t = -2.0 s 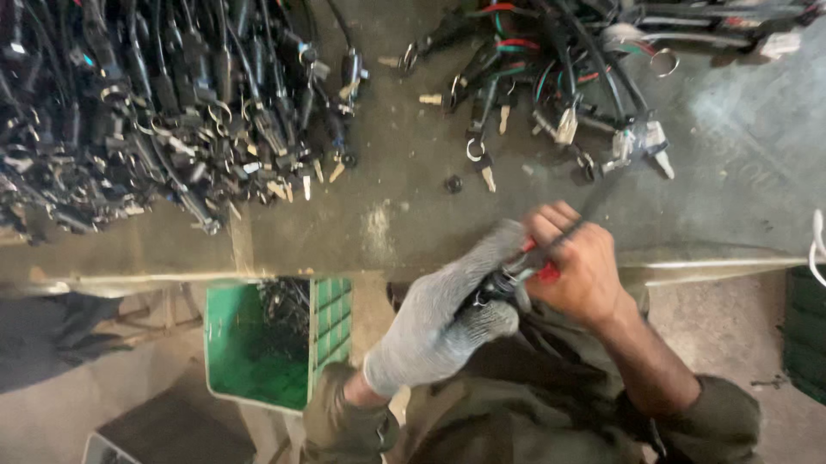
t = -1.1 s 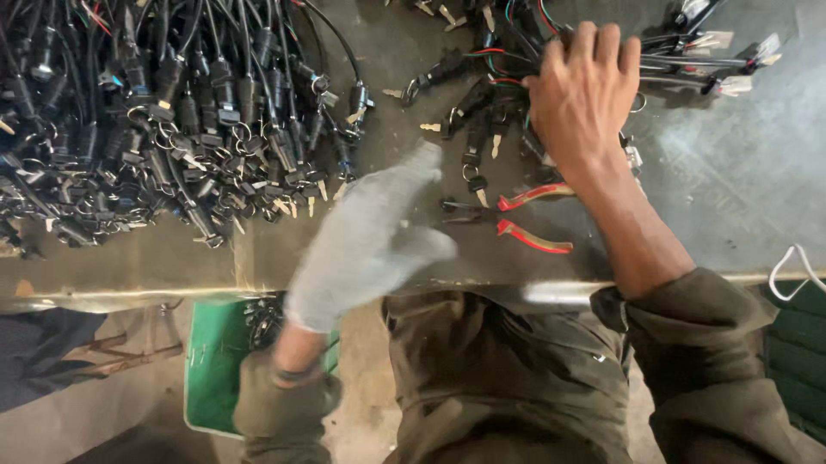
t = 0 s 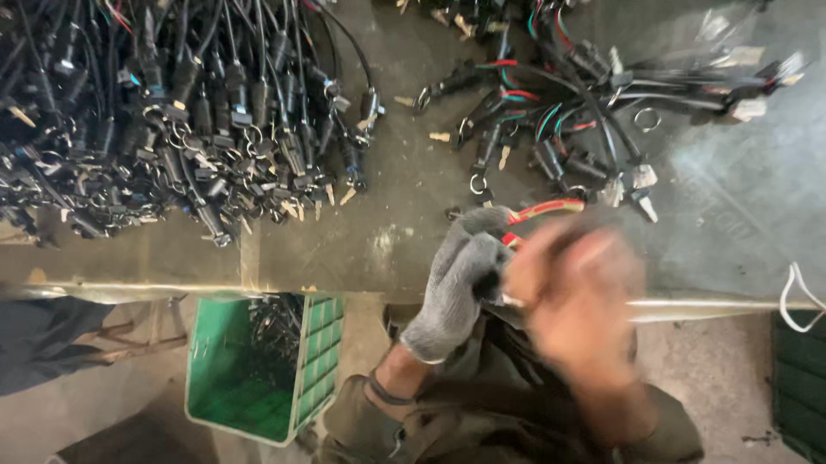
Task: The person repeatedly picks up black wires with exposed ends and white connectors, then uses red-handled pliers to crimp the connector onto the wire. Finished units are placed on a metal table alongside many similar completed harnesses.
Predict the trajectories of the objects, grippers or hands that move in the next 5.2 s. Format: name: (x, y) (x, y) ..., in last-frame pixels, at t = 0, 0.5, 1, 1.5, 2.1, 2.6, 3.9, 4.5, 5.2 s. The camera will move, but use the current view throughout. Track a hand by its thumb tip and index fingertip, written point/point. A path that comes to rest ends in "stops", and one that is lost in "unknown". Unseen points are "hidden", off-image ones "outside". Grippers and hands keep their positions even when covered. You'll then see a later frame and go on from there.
red-handled pliers: (519, 222) (519, 222) (519, 222) (519, 222) (519, 222) (519, 222) (519, 222) (519, 222) (534, 272)
black key-switch wire harness: (506, 271) (493, 235) (576, 285) (486, 213) (403, 281) (424, 256) (435, 279) (472, 207) (556, 246)
left hand: (495, 260)/(508, 232) (475, 239)/(483, 221) (575, 312)/(549, 275) (474, 278)/(498, 263) (497, 291)/(479, 271) (512, 293)/(492, 249) (498, 336)/(512, 300) (488, 277)/(492, 233) (491, 301)/(506, 266)
right hand: (555, 261)/(518, 264) (499, 284)/(510, 283) (764, 284)/(682, 275) (546, 250)/(546, 222) (526, 286)/(513, 258) (524, 292)/(519, 258) (512, 326)/(488, 313) (514, 278)/(523, 239) (534, 284)/(521, 254)

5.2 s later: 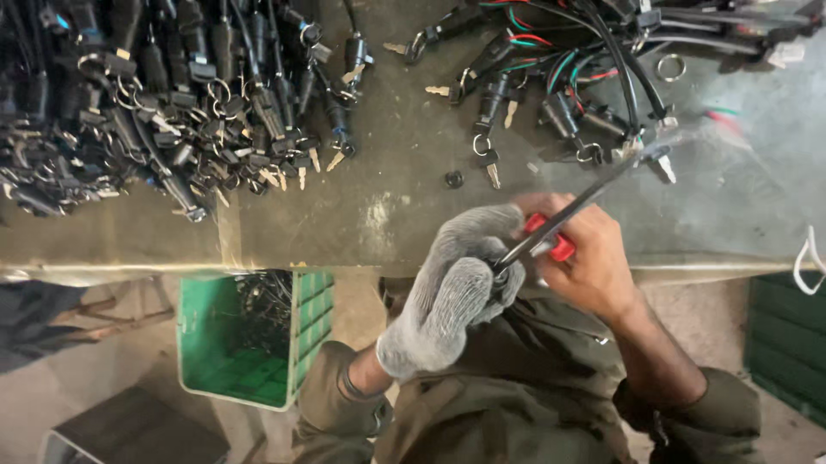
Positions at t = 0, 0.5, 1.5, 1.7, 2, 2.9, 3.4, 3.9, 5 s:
red-handled pliers: (542, 241) (541, 245) (532, 265) (540, 284) (521, 259) (532, 193) stops
black key-switch wire harness: (568, 213) (563, 229) (558, 206) (568, 258) (528, 221) hidden hidden hidden hidden
black key-switch wire harness: (619, 71) (619, 71) (619, 71) (619, 71) (619, 71) (605, 45) (533, 224) (452, 213) (499, 139)
left hand: (498, 273)/(512, 236) (507, 303)/(504, 232) (506, 290)/(484, 218) (513, 328)/(513, 247) (504, 275)/(477, 206) (477, 166)/(441, 99) (530, 277)/(521, 226) (450, 208)/(436, 180) (478, 204)/(495, 178)
right hand: (536, 250)/(523, 220) (512, 249)/(531, 228) (520, 268)/(535, 244) (515, 263)/(523, 245) (510, 240)/(529, 225) (699, 90)/(698, 96) (574, 188)/(536, 192) (516, 254)/(512, 244) (524, 214)/(518, 187)

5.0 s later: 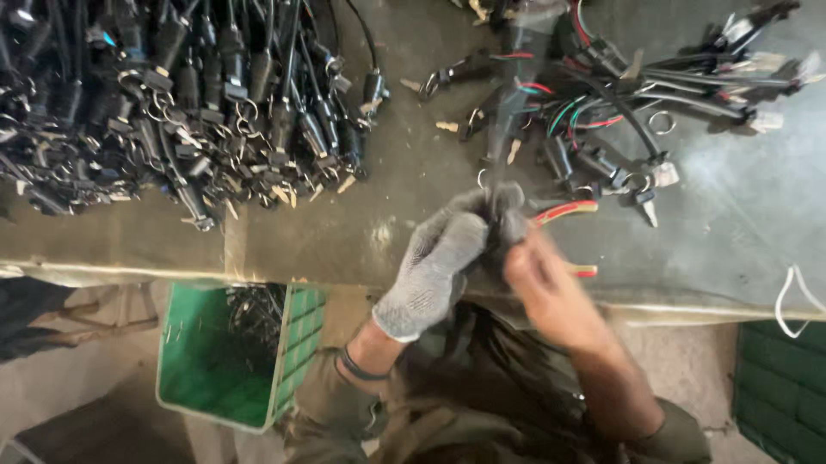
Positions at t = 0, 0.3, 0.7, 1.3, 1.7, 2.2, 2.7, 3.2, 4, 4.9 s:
red-handled pliers: (545, 224) (545, 224) (545, 224) (545, 224) (545, 224) (545, 224) (524, 242) (560, 266) (542, 268) (533, 270)
black key-switch wire harness: (501, 174) (433, 266) (416, 277) (441, 235) (420, 254) (465, 192) (484, 157) (567, 217) (575, 240) (537, 220)
left hand: (479, 233)/(496, 210) (510, 265)/(488, 228) (518, 283)/(503, 250) (524, 280)/(519, 237) (521, 324)/(538, 272) (512, 280)/(525, 261) (471, 240)/(485, 218) (491, 275)/(513, 239) (503, 322)/(508, 238) (510, 309)/(483, 221)
right hand: (520, 247)/(516, 221) (517, 277)/(522, 229) (542, 272)/(529, 236) (534, 281)/(524, 280) (524, 298)/(504, 272) (520, 283)/(497, 262) (510, 269)/(535, 208) (539, 274)/(533, 249) (516, 275)/(531, 256) (521, 282)/(528, 257)

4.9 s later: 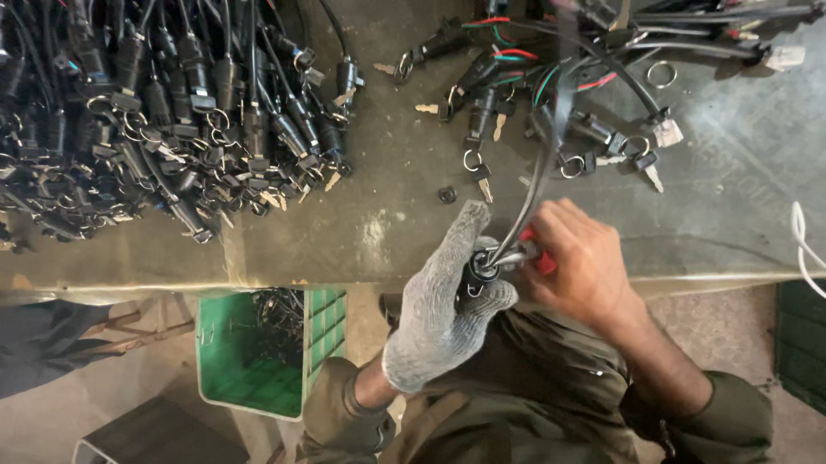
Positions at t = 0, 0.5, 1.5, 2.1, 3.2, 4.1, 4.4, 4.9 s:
red-handled pliers: (532, 253) (537, 262) (515, 248) (496, 214) (497, 202) stops
black key-switch wire harness: (532, 200) (550, 191) (529, 191) (484, 153) hidden hidden hidden hidden
black key-switch wire harness: (558, 30) (558, 30) (558, 30) (558, 30) (559, 38) (483, 249) (434, 252) (603, 340)
left hand: (513, 294)/(475, 208) (494, 283)/(483, 227) (496, 287)/(479, 204) (458, 244)/(431, 174) (468, 191)/(461, 143) (496, 232)/(508, 208) (405, 213)/(438, 220) (585, 341)/(601, 330)
right hand: (527, 261)/(532, 236) (530, 267)/(543, 250) (507, 250)/(511, 223) (496, 216)/(514, 199) (549, 31)/(555, 16) (548, 273)/(550, 251) (502, 268)/(503, 258) (777, 287)/(702, 314)

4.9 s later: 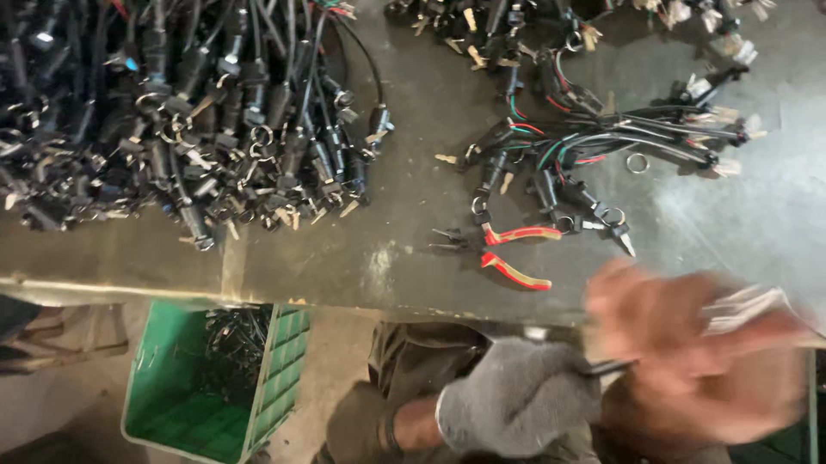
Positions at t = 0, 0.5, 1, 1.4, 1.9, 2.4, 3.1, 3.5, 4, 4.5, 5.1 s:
red-handled pliers: (493, 247) (493, 247) (493, 247) (493, 247) (493, 247) (493, 247) (493, 247) (501, 247) (523, 294) (512, 295) (518, 309)
black key-switch wire harness: (607, 367) (540, 223) (443, 288) (437, 274) (443, 275) (442, 279) (492, 206) (467, 214) (536, 238) (537, 231) (548, 233)
left hand: (568, 384)/(582, 376) (487, 283)/(504, 263) (497, 308)/(492, 283) (514, 310)/(499, 281) (510, 316)/(506, 274) (500, 336)/(515, 295) (486, 294)/(495, 244) (456, 299)/(469, 272) (478, 314)/(473, 267) (504, 340)/(478, 253) (485, 323)/(478, 273)
right hand: (743, 333)/(681, 355) (652, 258)/(642, 227) (522, 292)/(518, 256) (528, 305)/(520, 270) (516, 310)/(499, 293) (497, 322)/(476, 294) (506, 301)/(519, 257) (501, 270)/(516, 235) (523, 302)/(521, 272) (503, 310)/(515, 282) (509, 317)/(526, 299)

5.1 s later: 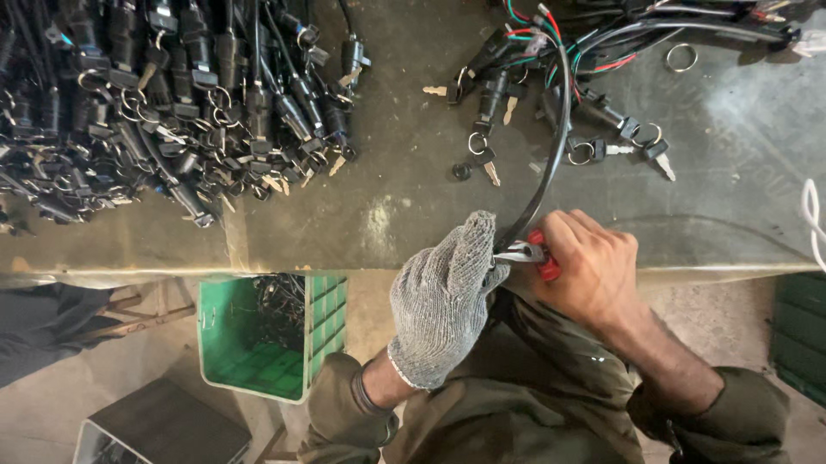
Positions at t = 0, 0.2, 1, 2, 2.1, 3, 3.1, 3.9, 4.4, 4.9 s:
red-handled pliers: (536, 253) (524, 262) (514, 237) (516, 192) stops
black key-switch wire harness: (547, 178) (545, 177) (510, 198) hidden hidden hidden hidden hidden hidden hidden
black key-switch wire harness: (583, 54) (583, 54) (583, 54) (592, 182) (560, 171) (501, 243) (495, 256) (509, 222) (447, 244) (431, 250)
left hand: (498, 272)/(483, 222) (493, 270)/(474, 212) (494, 280)/(463, 198) (558, 252)/(544, 191) (549, 269)/(548, 240) (485, 258)/(504, 256) (491, 295)/(515, 281) (490, 269)/(501, 254) (506, 261)/(492, 224) (521, 261)/(502, 234)
right hand: (530, 259)/(546, 239) (512, 271)/(532, 243) (498, 247)/(516, 210) (615, 166)/(620, 159) (606, 192)/(636, 161) (514, 288)/(522, 287) (540, 287)/(538, 274) (624, 214)/(631, 152) (531, 257)/(525, 210) (551, 251)/(531, 214)

